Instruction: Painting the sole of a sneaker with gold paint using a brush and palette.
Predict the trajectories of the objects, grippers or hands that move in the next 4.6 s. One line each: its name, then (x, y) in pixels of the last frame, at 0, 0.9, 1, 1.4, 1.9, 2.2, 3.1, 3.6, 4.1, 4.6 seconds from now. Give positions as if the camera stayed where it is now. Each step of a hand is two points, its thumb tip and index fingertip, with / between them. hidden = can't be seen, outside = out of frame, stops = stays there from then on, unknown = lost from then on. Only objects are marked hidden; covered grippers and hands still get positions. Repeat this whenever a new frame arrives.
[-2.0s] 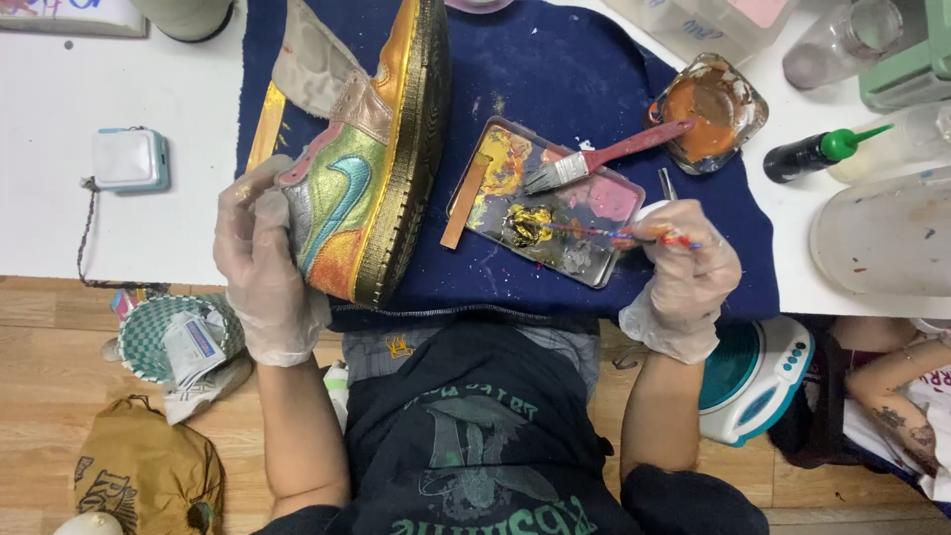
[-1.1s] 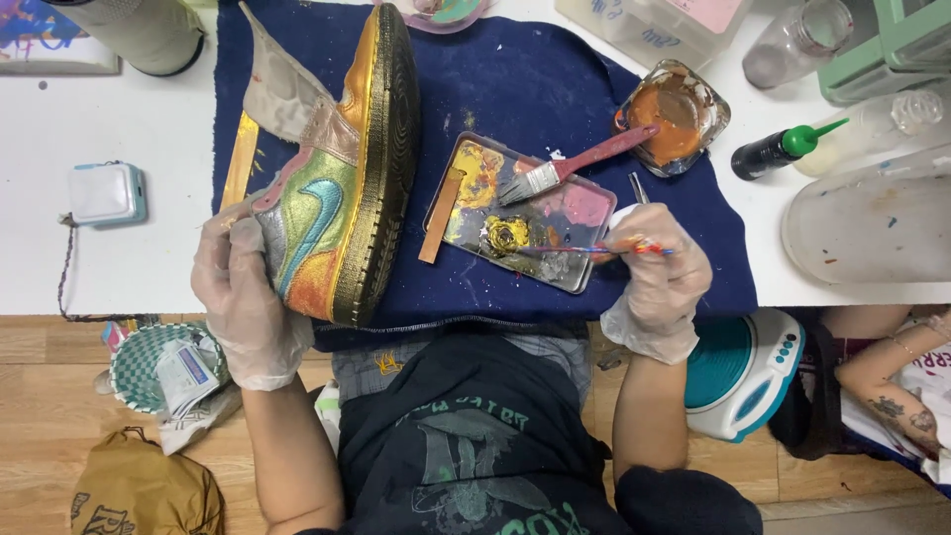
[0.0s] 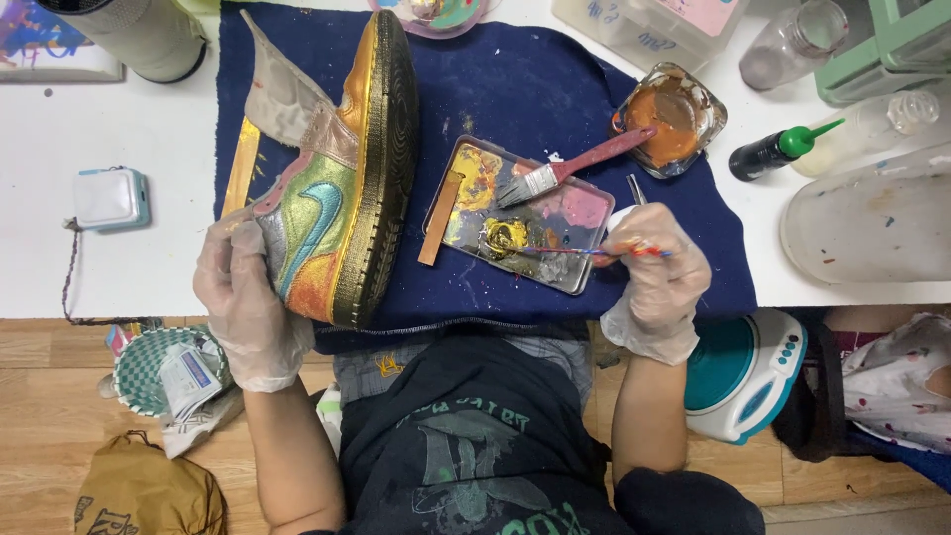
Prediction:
thin blue paintbrush: (588, 251) (597, 242) (590, 251) (622, 239) (611, 248) (605, 246) (599, 246) (583, 252) (578, 246) (602, 236)
right hand: (634, 237)/(615, 252) (653, 231)/(626, 246) (627, 235)/(620, 253) (669, 228)/(642, 238) (675, 234)/(649, 245) (671, 231)/(651, 243) (659, 232)/(635, 247) (616, 238)/(603, 253) (614, 241)/(596, 250) (657, 237)/(632, 242)

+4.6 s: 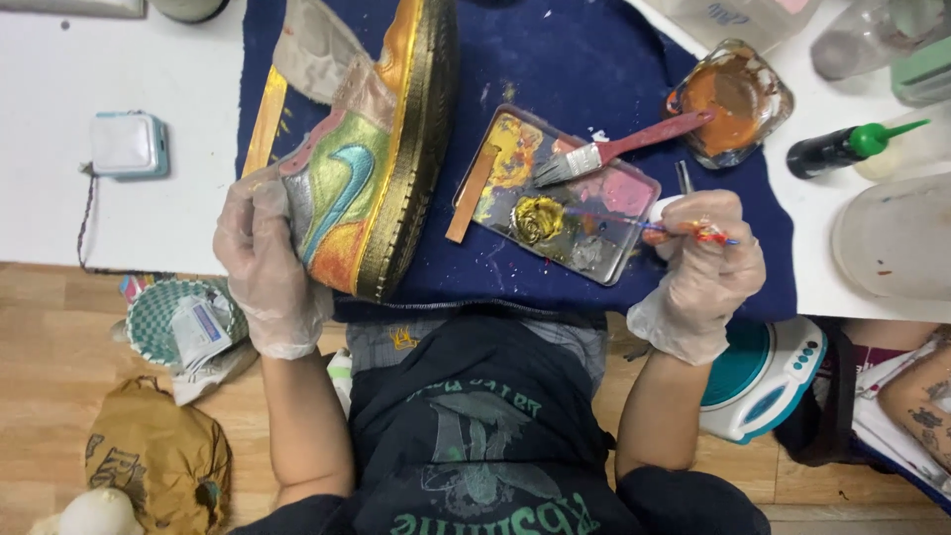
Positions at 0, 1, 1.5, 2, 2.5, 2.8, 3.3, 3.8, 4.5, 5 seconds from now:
thin blue paintbrush: (648, 226) (630, 228) (632, 239) (615, 243) (630, 230) (641, 228) (646, 235) (625, 233) (646, 237) (629, 242)
right hand: (712, 232)/(679, 235) (680, 227)/(654, 238) (701, 232)/(667, 238) (664, 238)/(640, 245) (685, 233)/(653, 235) (705, 237)/(671, 233) (711, 233)/(698, 226) (664, 229)/(652, 242) (706, 233)/(675, 239) (679, 239)/(651, 239)

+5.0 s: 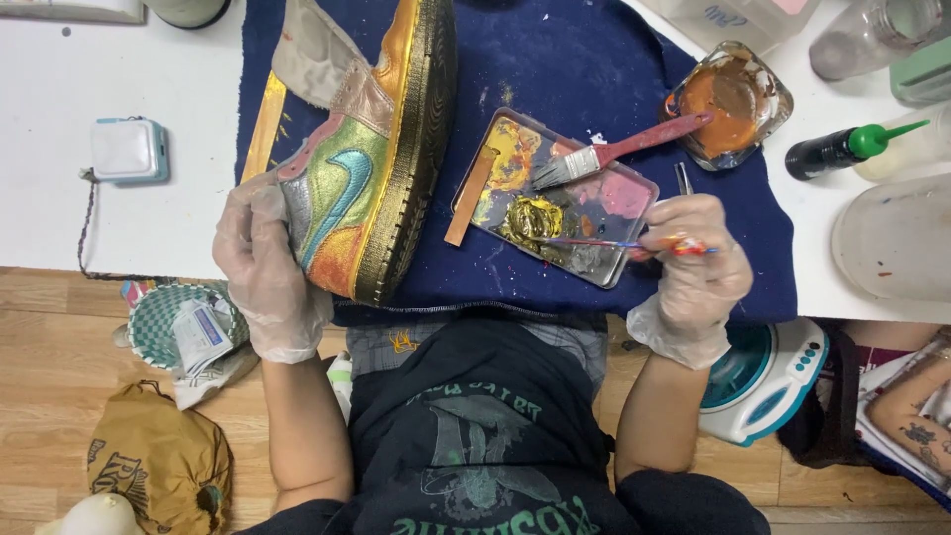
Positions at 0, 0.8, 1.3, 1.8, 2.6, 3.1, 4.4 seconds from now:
thin blue paintbrush: (627, 245) (610, 238) (617, 231) (633, 243) (629, 243) (632, 226) (643, 240)
right hand: (676, 241)/(649, 242) (657, 233)/(641, 239) (667, 236)/(647, 239) (703, 238)/(668, 243) (686, 236)/(658, 241) (679, 229)/(662, 231) (712, 229)/(681, 234)

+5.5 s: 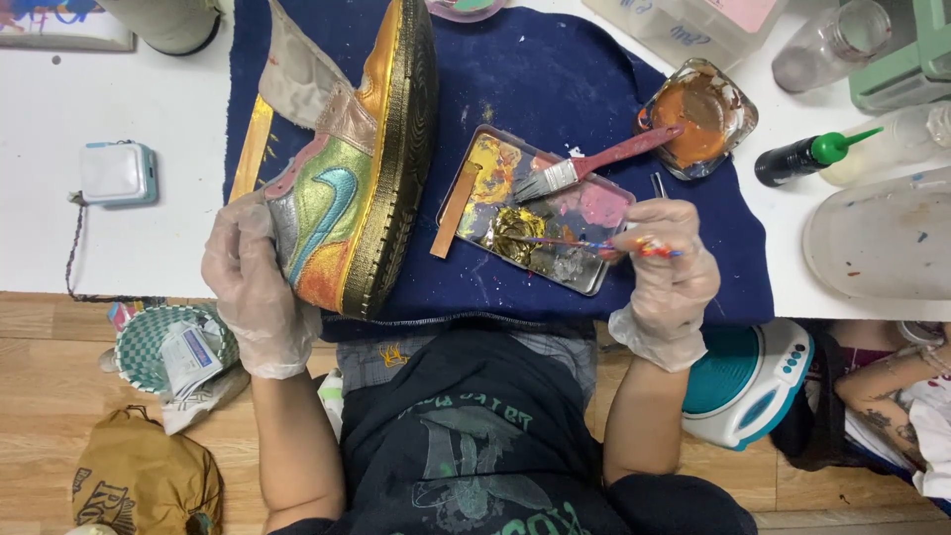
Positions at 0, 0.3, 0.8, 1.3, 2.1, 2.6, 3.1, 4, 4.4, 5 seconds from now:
thin blue paintbrush: (591, 245) (599, 239) (612, 254) (606, 241) (629, 239) (612, 252) (594, 239) (596, 252) (605, 244) (627, 253)
right hand: (647, 243)/(625, 248) (642, 238)/(626, 243) (675, 242)/(645, 250) (654, 234)/(629, 243) (694, 238)/(664, 242) (675, 243)/(641, 249) (630, 236)/(616, 245) (642, 242)/(624, 251) (671, 240)/(642, 240) (695, 245)/(666, 250)

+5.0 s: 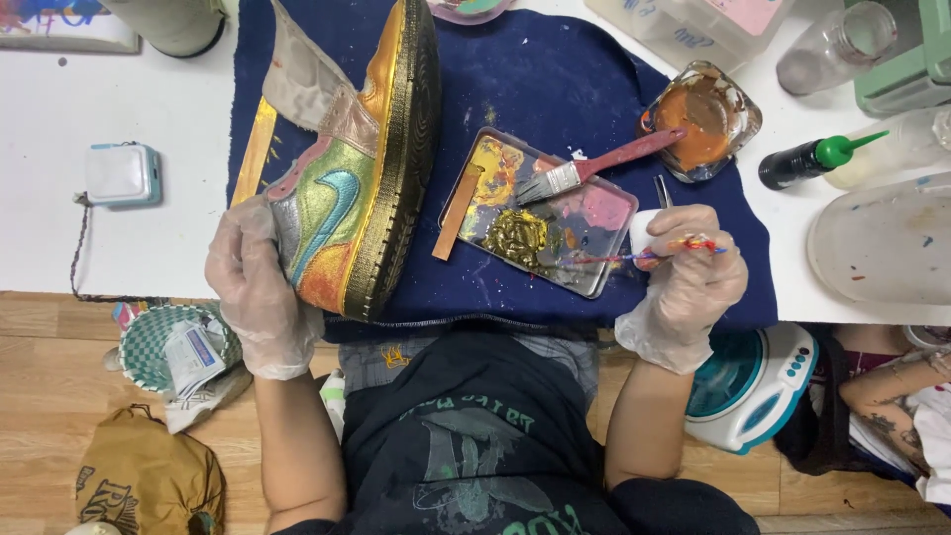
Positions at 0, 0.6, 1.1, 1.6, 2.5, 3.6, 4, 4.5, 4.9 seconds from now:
thin blue paintbrush: (632, 257) (621, 259) (602, 247) (622, 244) (599, 250) (632, 252) (620, 247) (633, 238) (624, 251)
right hand: (700, 250)/(671, 254) (653, 244)/(630, 253) (640, 245)/(621, 250) (668, 243)/(639, 245) (648, 254)/(632, 263) (683, 246)/(649, 250) (638, 236)/(632, 247) (689, 236)/(659, 232) (673, 250)/(645, 243)

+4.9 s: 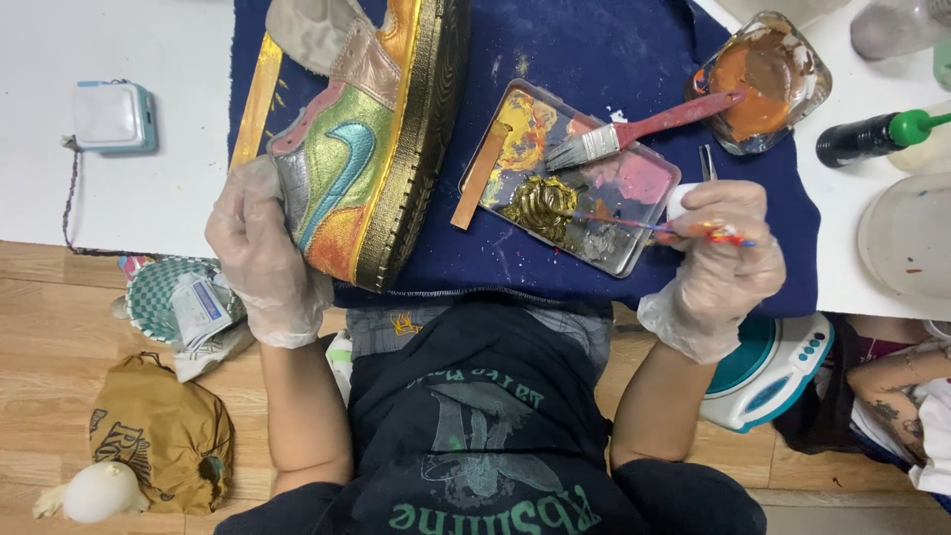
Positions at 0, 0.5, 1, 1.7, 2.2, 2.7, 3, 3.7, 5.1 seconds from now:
multicolored metallic sneaker: (376, 128) (377, 127) (376, 128) (379, 127) (377, 118) (378, 116) (376, 116) (323, 139) (306, 102)
thin blue paintbrush: (657, 227) (658, 230) (660, 220) (649, 233) (634, 255) stops
black bottle with green nozzle cap: (871, 137) (871, 137) (871, 137) (871, 137) (871, 137) (871, 137) (881, 128) (791, 286) (707, 350)
left hand: (257, 169)/(291, 180) (258, 171)/(292, 180) (261, 174)/(291, 188) (262, 173)/(291, 192) (265, 165)/(271, 226) (266, 169)/(292, 205) (263, 165)/(298, 183) (172, 168)/(252, 56) (249, 178)/(194, 182)
right hand: (724, 231)/(688, 221) (710, 229)/(682, 227) (718, 233)/(685, 230) (714, 240)/(685, 239) (744, 246)/(731, 239) (897, 130)/outside (844, 120)/(884, 117) (735, 288)/(813, 242) (659, 342)/(725, 328)

